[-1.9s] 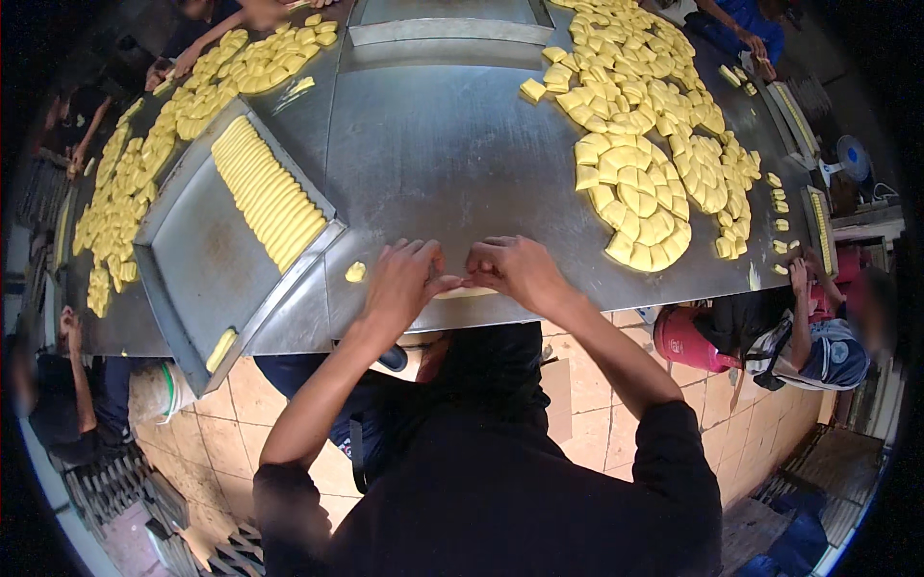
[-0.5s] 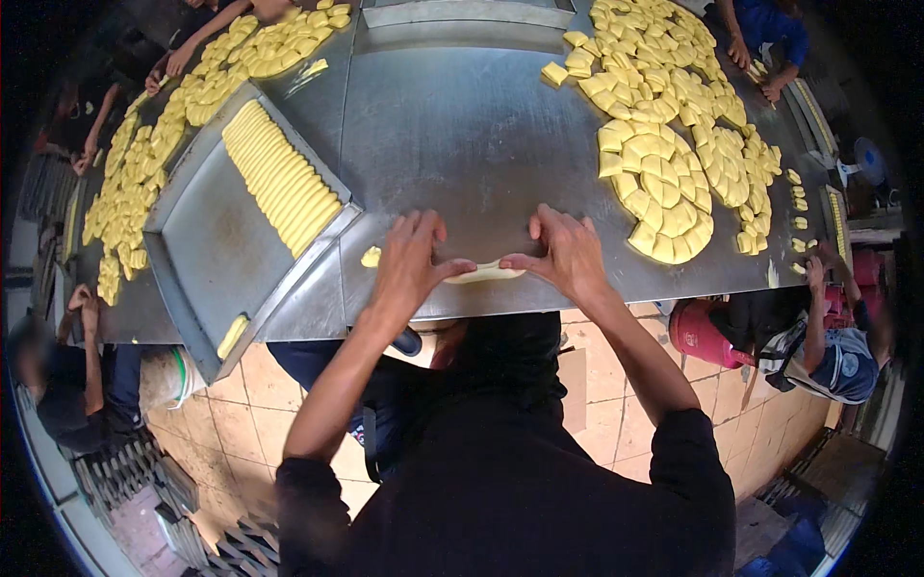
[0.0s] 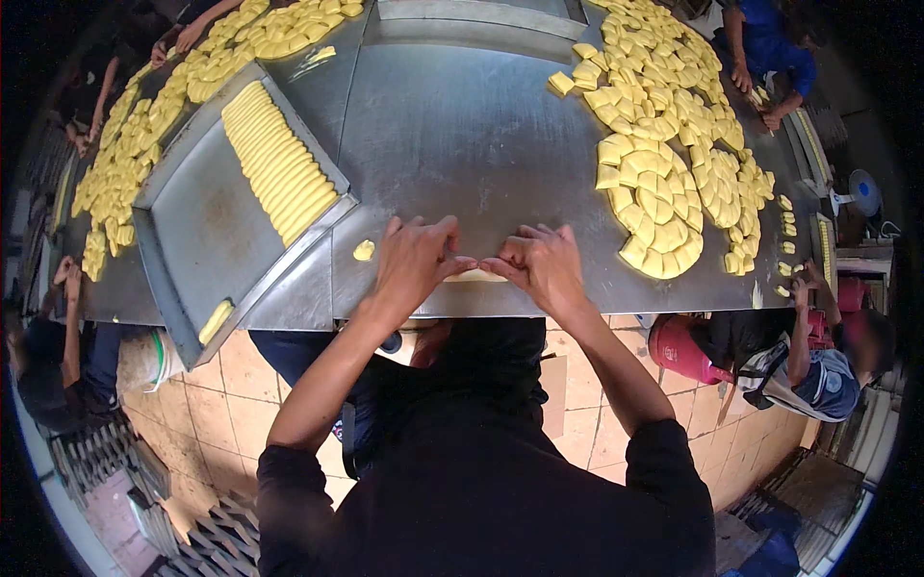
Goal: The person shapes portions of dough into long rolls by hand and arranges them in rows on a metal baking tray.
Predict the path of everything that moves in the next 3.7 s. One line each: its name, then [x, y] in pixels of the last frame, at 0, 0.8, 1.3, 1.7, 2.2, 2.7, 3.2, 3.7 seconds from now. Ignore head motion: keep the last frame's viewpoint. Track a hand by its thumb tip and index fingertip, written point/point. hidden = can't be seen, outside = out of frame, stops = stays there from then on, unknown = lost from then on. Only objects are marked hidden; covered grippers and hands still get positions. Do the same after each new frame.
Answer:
yellow dough roll: [474, 276] [470, 269] [472, 261] [474, 255] [457, 250] [471, 231] [460, 232] [460, 232]
yellow dough roll: hidden hidden hidden hidden hidden [641, 224] [502, 239] [474, 261]
left hand: [473, 266]/[448, 246] [465, 259]/[429, 243] [449, 250]/[416, 244] [444, 247]/[412, 240] [441, 269]/[448, 243] [474, 264]/[484, 228] [479, 259]/[484, 243] [475, 262]/[480, 239]
right hand: [486, 268]/[507, 262] [473, 263]/[510, 258] [483, 255]/[520, 251] [495, 245]/[528, 238] [483, 260]/[471, 240] [623, 191]/[639, 195] [503, 250]/[508, 223] [479, 272]/[480, 246]

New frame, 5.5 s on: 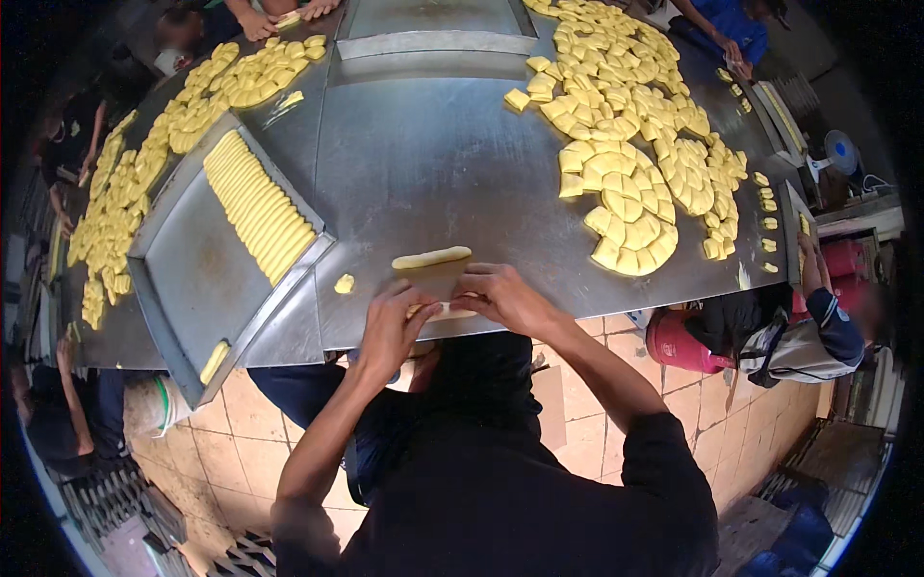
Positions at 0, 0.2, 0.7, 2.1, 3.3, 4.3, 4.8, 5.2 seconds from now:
yellow dough roll: [446, 310] [448, 305] [446, 304] [448, 307] [447, 293] [434, 267] [430, 259] [439, 258]
left hand: [434, 303]/[430, 293] [434, 306]/[423, 301] [428, 302]/[405, 287] [449, 297]/[423, 282] [424, 285]/[392, 280] [414, 285]/[415, 265] [408, 268]/[413, 243] [410, 274]/[421, 234]
right hand: [453, 302]/[455, 292] [466, 304]/[470, 291] [477, 297]/[493, 288] [459, 303]/[469, 290] [462, 277]/[496, 270] [462, 273]/[453, 253] [462, 264]/[445, 234] [470, 261]/[453, 240]

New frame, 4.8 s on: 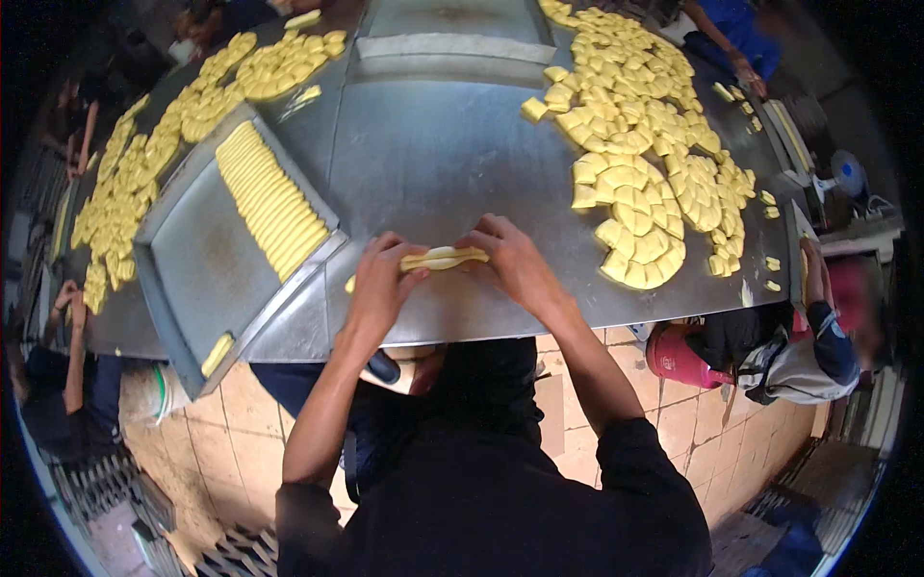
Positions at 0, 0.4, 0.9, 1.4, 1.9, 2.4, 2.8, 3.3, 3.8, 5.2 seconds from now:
yellow dough roll: hidden hidden [605, 223] [461, 275] [455, 287] [449, 299] [435, 297] [441, 294] [447, 298] [441, 294]
small dough scrap: [351, 284] [351, 284] [351, 284] [351, 284] [351, 284] [385, 288] [415, 291] [424, 305] hidden [365, 276]
left hand: [419, 270]/[425, 245] [421, 276]/[434, 237] [448, 291]/[452, 255] [451, 280]/[446, 256] [435, 284]/[445, 262] [398, 290]/[396, 271] [413, 294]/[407, 280] [421, 297]/[423, 289] [373, 284]/[372, 263] [433, 311]/[433, 273]
right hand: [474, 270]/[458, 238] [481, 266]/[466, 245] [582, 203]/[591, 188] [468, 287]/[465, 253] [476, 286]/[475, 270] [467, 293]/[460, 283] [434, 294]/[424, 276] [442, 314]/[442, 300] [453, 308]/[455, 293] [457, 308]/[447, 279]

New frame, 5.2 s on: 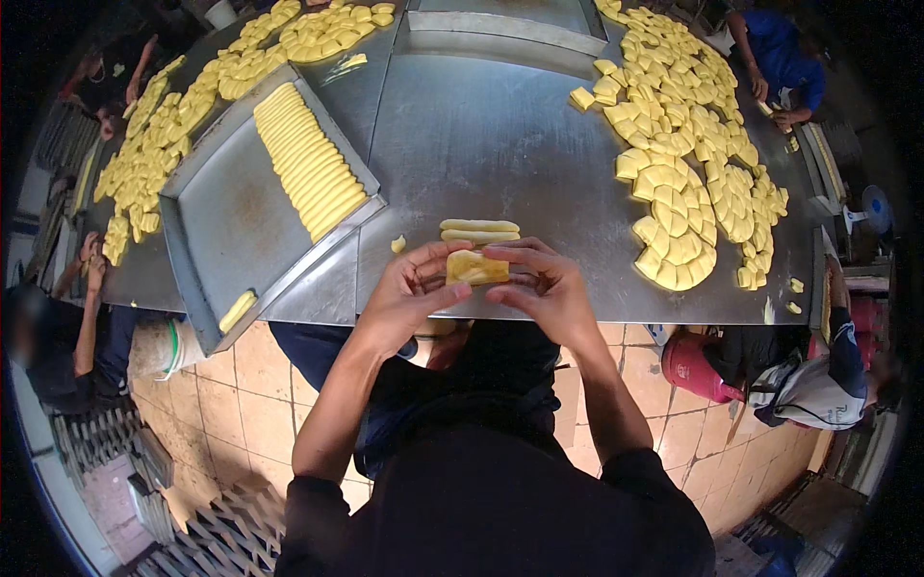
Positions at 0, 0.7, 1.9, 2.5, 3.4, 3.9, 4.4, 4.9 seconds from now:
yellow dough roll: [476, 268] [484, 288] [489, 289] [488, 290] [486, 293] [487, 286] [486, 282] [485, 276]
left hand: [467, 284]/[471, 247] [462, 287]/[468, 270] [462, 289]/[439, 272] [467, 291]/[450, 266] [487, 284]/[466, 265] [482, 278]/[447, 261] [478, 273]/[444, 256] [463, 267]/[432, 259]
right hand: [492, 284]/[484, 254] [503, 286]/[497, 273] [515, 293]/[532, 285] [518, 291]/[533, 286] [505, 281]/[525, 276] [500, 276]/[527, 266] [501, 268]/[531, 263] [505, 268]/[536, 264]

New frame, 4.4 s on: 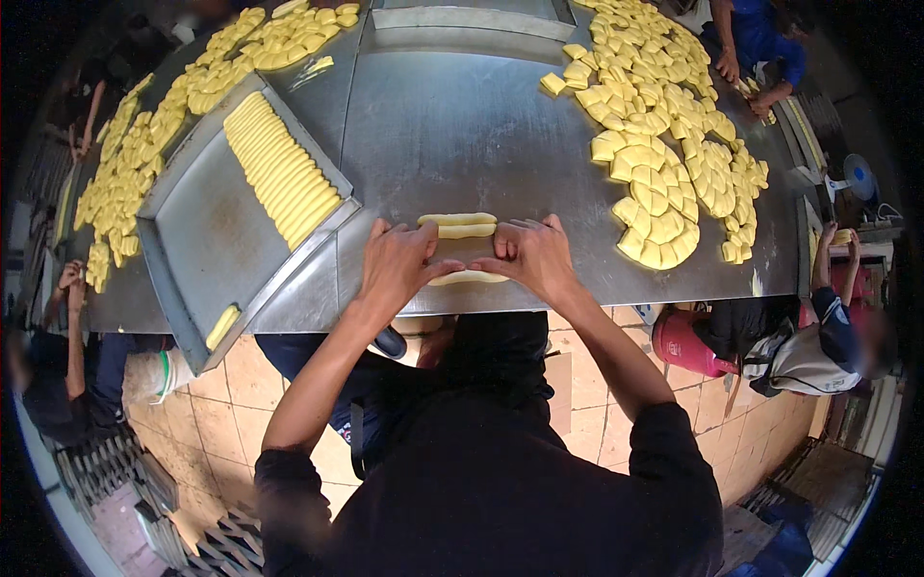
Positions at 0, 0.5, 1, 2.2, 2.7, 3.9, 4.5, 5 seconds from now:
yellow dough roll: [456, 219] [456, 219] [456, 219] [461, 219] [330, 244] [216, 304] stops
yellow dough roll: [459, 231] [459, 231] [459, 231] [460, 233] [341, 256] [221, 309] stops
yellow dough roll: [468, 277] [467, 271] [469, 264] [456, 245] [337, 275] [223, 318] stops
left hand: [459, 268]/[424, 253] [443, 264]/[412, 258] [441, 272]/[433, 258] [441, 225]/[441, 214] [329, 271]/[332, 239] [210, 326]/[200, 297] [209, 322]/[197, 313] [224, 296]/[226, 306]
right hand: [482, 261]/[511, 254] [486, 261]/[517, 255] [492, 275]/[497, 263] [488, 219]/[495, 208] [395, 210]/[368, 194] [250, 286]/[238, 276] [250, 265]/[247, 252] [256, 254]/[253, 246]

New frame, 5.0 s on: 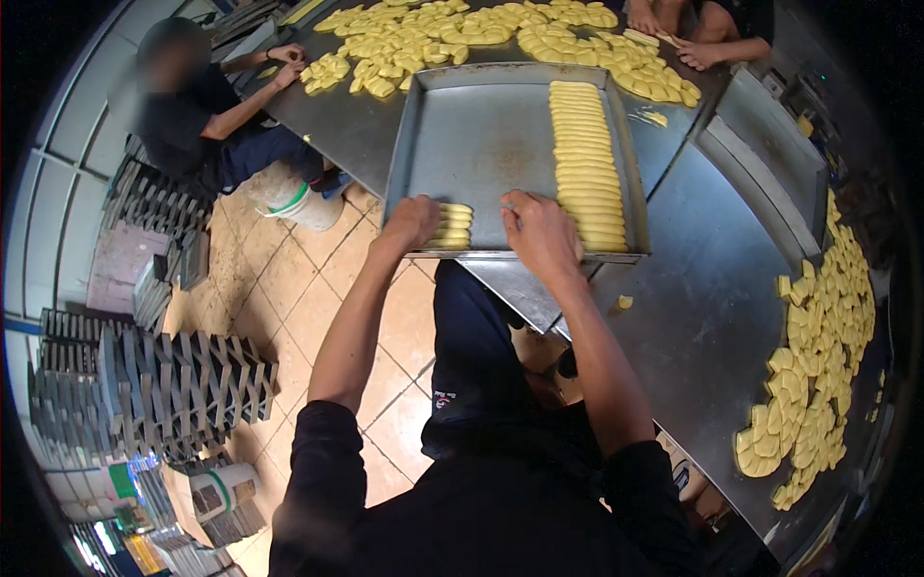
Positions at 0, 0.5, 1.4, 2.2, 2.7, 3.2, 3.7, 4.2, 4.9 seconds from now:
yellow dough piece: hidden hidden [723, 417] [667, 374] [665, 375] [663, 369] [653, 357] [668, 359] [669, 371]
left hand: [433, 209]/[423, 217] [442, 192]/[433, 201] [661, 355]/[664, 352] [668, 372]/[677, 359] [668, 373]/[677, 365] [666, 363]/[672, 356] [614, 308]/[625, 293] [661, 362]/[670, 334] [666, 368]/[675, 359]
right hand: [507, 211]/[508, 201] [481, 207]/[484, 203] [727, 423]/[731, 413] [670, 383]/[681, 368] [673, 383]/[681, 372] [673, 376]/[677, 361] [665, 365]/[667, 354] [666, 366]/[678, 354] [670, 381]/[683, 360]

